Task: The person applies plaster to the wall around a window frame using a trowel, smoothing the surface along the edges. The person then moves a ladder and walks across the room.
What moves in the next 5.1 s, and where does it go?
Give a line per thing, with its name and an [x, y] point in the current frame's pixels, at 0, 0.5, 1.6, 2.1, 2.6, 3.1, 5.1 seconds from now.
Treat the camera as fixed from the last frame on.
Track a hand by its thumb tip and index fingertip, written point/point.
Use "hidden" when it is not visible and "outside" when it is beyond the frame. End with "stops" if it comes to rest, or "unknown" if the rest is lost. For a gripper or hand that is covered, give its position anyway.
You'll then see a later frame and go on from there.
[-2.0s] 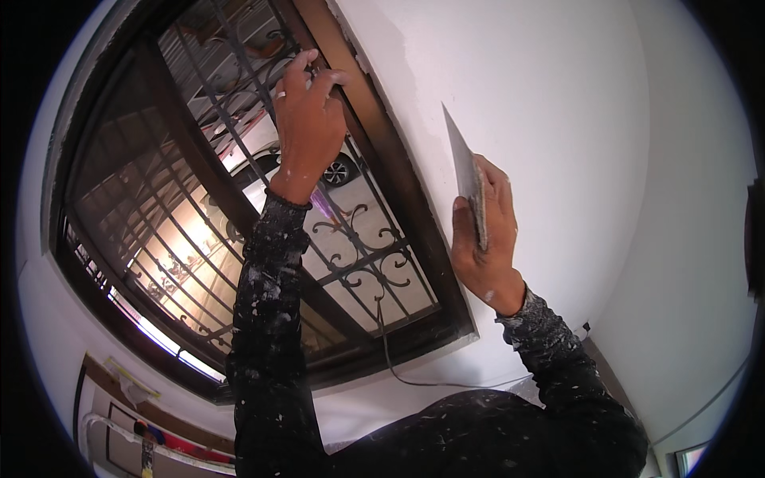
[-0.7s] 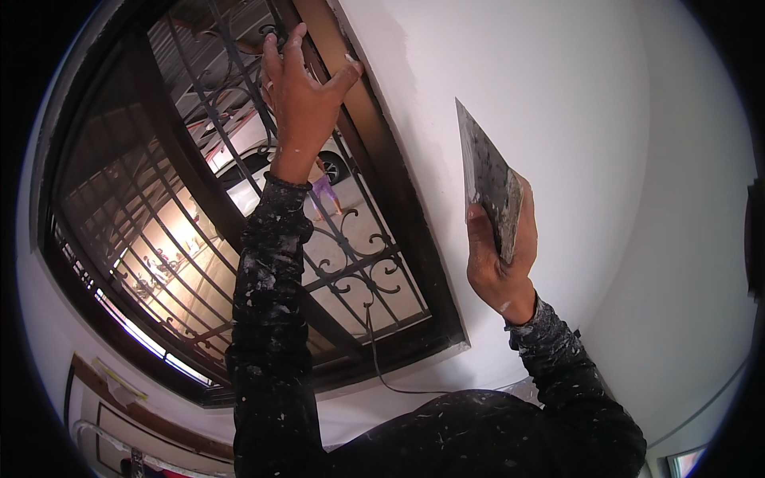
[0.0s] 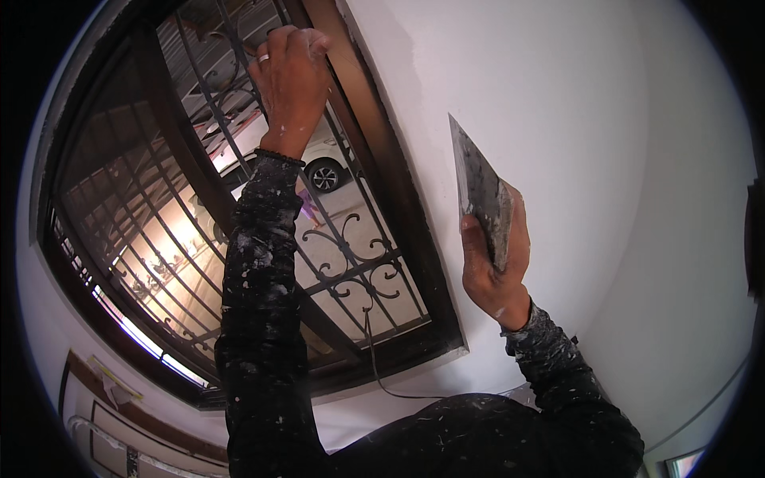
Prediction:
plaster-stained metal scraper trowel: [482, 195] [505, 197] [535, 210] [540, 217] [546, 219] [557, 224] [574, 234]
left hand: [333, 39]/[318, 36] [307, 68]/[299, 75] [362, 103]/[332, 100] [363, 101]/[355, 104] [380, 128]/[357, 82] [376, 118]/[371, 101] [365, 108]/[336, 84]
right hand: [474, 223]/[479, 172] [496, 224]/[503, 180] [514, 236]/[534, 198] [518, 241]/[540, 202] [525, 242]/[543, 208] [536, 246]/[553, 217] [558, 249]/[570, 231]

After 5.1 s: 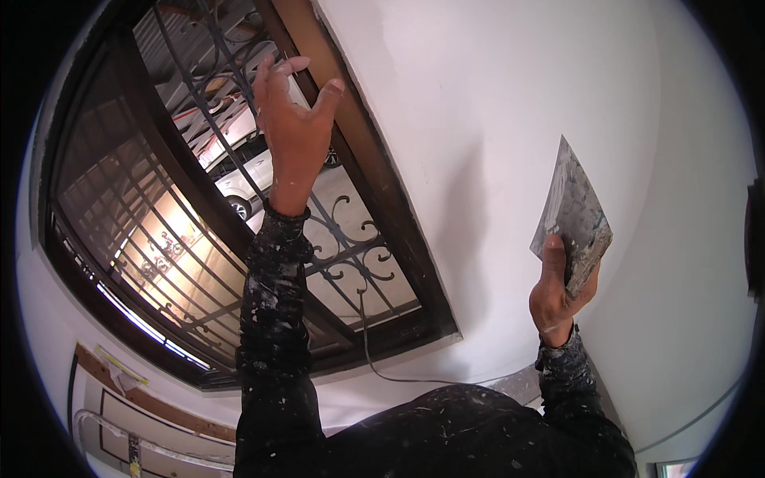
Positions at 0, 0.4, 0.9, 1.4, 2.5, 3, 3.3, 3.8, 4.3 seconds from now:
plaster-stained metal scraper trowel: [573, 220] [568, 213] [588, 221] [587, 218] [479, 218] [423, 227] [504, 221] [504, 234] [308, 106]
left hand: [339, 85]/[307, 63] [312, 65]/[300, 64] [301, 102]/[332, 69] [317, 52]/[310, 48] [415, 418]/[415, 416] [365, 200]/[345, 179] [373, 138]/[370, 126] [416, 316]/[416, 309] [328, 249]/[315, 215]
right hand: [554, 236]/[569, 216] [560, 233]/[582, 201] [585, 238]/[606, 206] [585, 237]/[604, 202] [474, 248]/[489, 203] [420, 253]/[430, 221] [490, 251]/[524, 211] [492, 270]/[522, 229] [319, 158]/[288, 112]

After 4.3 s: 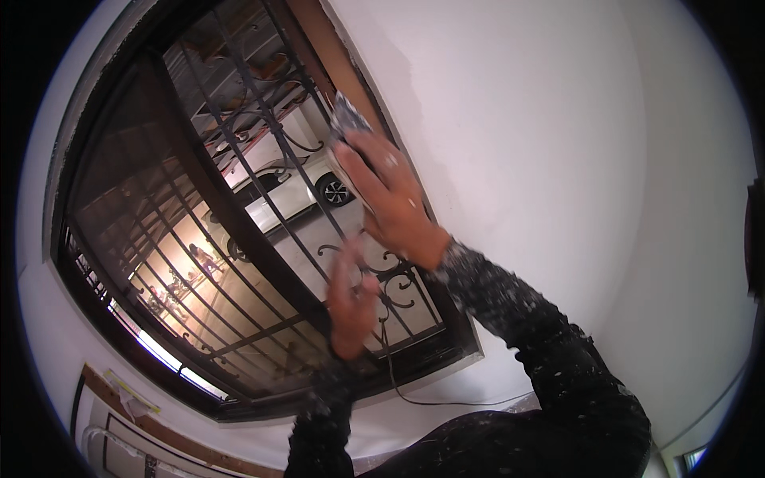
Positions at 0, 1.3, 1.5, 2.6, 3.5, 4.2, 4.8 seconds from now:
plaster-stained metal scraper trowel: [355, 141] [339, 79] [326, 72] [316, 55] [303, 46] [300, 25] [306, 38]
left hand: [369, 277]/[352, 245] [317, 59]/[325, 62] [307, 47]/[321, 57] [294, 33]/[309, 46] [277, 26]/[292, 35] [281, 9]/[284, 21] [283, 18]/[294, 29]
right hand: [363, 190]/[341, 146] [341, 127]/[323, 75] [332, 113]/[316, 63] [311, 96]/[301, 47] [297, 80]/[281, 41] [291, 64]/[282, 24] [298, 68]/[287, 29]

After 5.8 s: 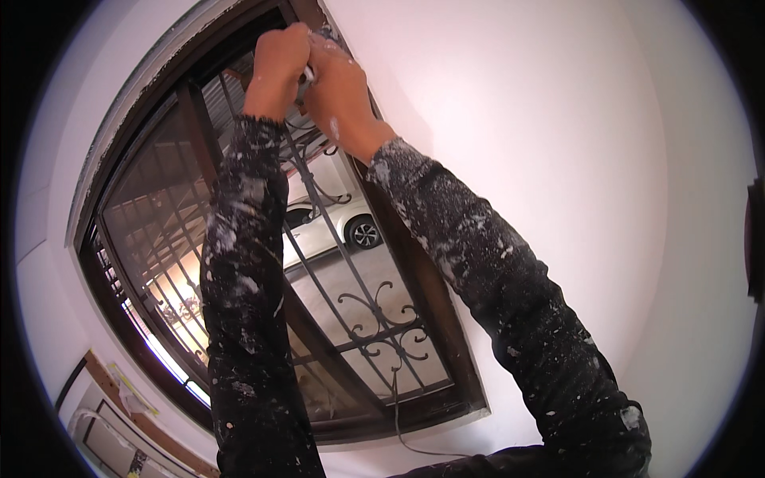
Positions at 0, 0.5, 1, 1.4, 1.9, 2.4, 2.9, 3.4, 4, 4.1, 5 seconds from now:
plaster-stained metal scraper trowel: [320, 53] [314, 45] [303, 26] [300, 9] [300, 16] [300, 24] [308, 50] [324, 66] [344, 100] [339, 100] [334, 97]
left hand: [301, 29]/[311, 43] [295, 20]/[302, 34] [286, 7]/[292, 18] outside/[285, 1] outside/[292, 6] [287, 6]/[291, 21] [295, 29]/[301, 47] [304, 48]/[314, 63] [327, 77]/[333, 93] [316, 78]/[330, 95] [317, 76]/[328, 98]
right hand: [307, 79]/[301, 49] [295, 68]/[293, 39] [294, 41]/[281, 24] [282, 25]/[277, 8] [271, 49]/[284, 12] [287, 49]/[284, 19] [295, 83]/[291, 42] [307, 103]/[303, 58] [337, 143]/[324, 92] stops

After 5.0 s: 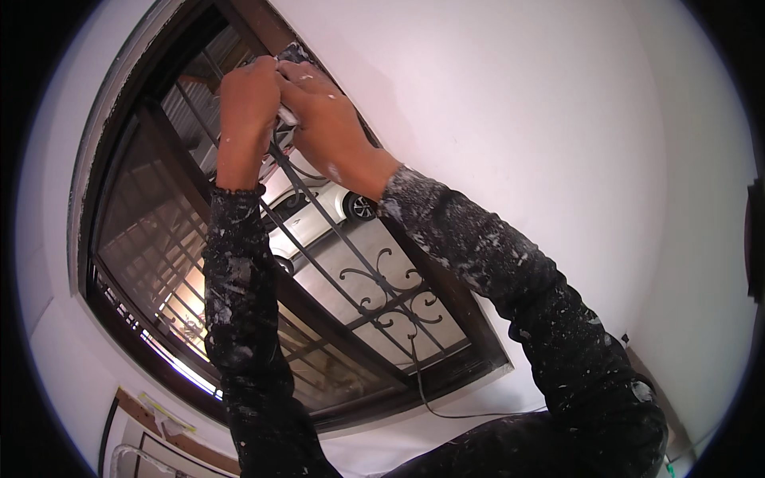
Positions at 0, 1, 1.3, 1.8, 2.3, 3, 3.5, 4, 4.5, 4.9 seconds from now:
plaster-stained metal scraper trowel: [287, 76] [232, 38] [229, 15] [229, 16] [224, 5] outside [180, 74] [205, 24] [218, 6] [218, 2]
left hand: [267, 61]/[283, 79] [246, 109]/[257, 98] [379, 142]/[299, 114] [362, 138]/[308, 117] [359, 128]/[307, 117] [360, 130]/[311, 120] [285, 89]/[242, 67] [200, 22]/[215, 27] [207, 5]/[212, 18] outside/[204, 15]
right hand: [295, 121]/[275, 71] [238, 59]/[226, 33] [231, 33]/[218, 10] [236, 40]/[243, 31] [231, 20]/[241, 18] [221, 15]/[227, 13] [200, 116]/[210, 59] [266, 26]/[270, 1] [311, 13]/[296, 4] [311, 12]/[296, 3]

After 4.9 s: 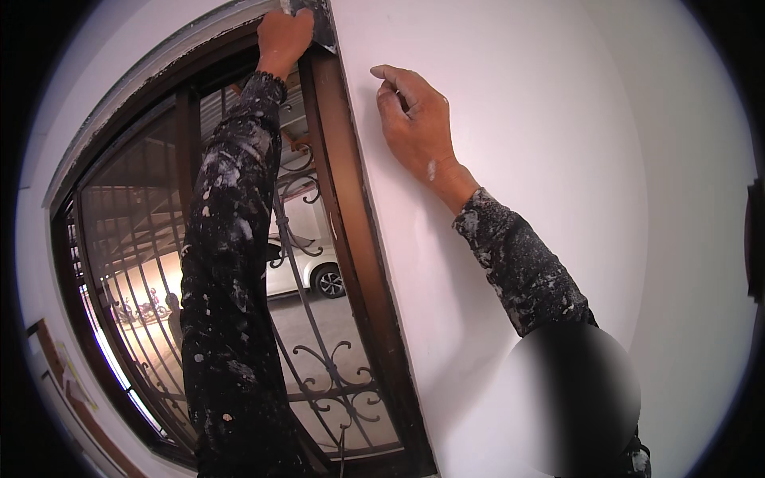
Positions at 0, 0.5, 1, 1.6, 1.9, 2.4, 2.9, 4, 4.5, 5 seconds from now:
left hand: [305, 13]/[290, 27] [299, 14]/[285, 29] [294, 13]/[286, 32] [299, 10]/[282, 27] [303, 8]/[296, 24] [303, 11]/[289, 27] [302, 19]/[291, 37] [301, 24]/[294, 41] [307, 33]/[294, 50] [299, 20]/[287, 35]
right hand: [385, 91]/[377, 73] [386, 94]/[376, 79] [383, 90]/[375, 74] [378, 90]/[370, 75] [384, 91]/[376, 74] [384, 90]/[373, 74] [383, 93]/[372, 80] [381, 94]/[366, 86] stops

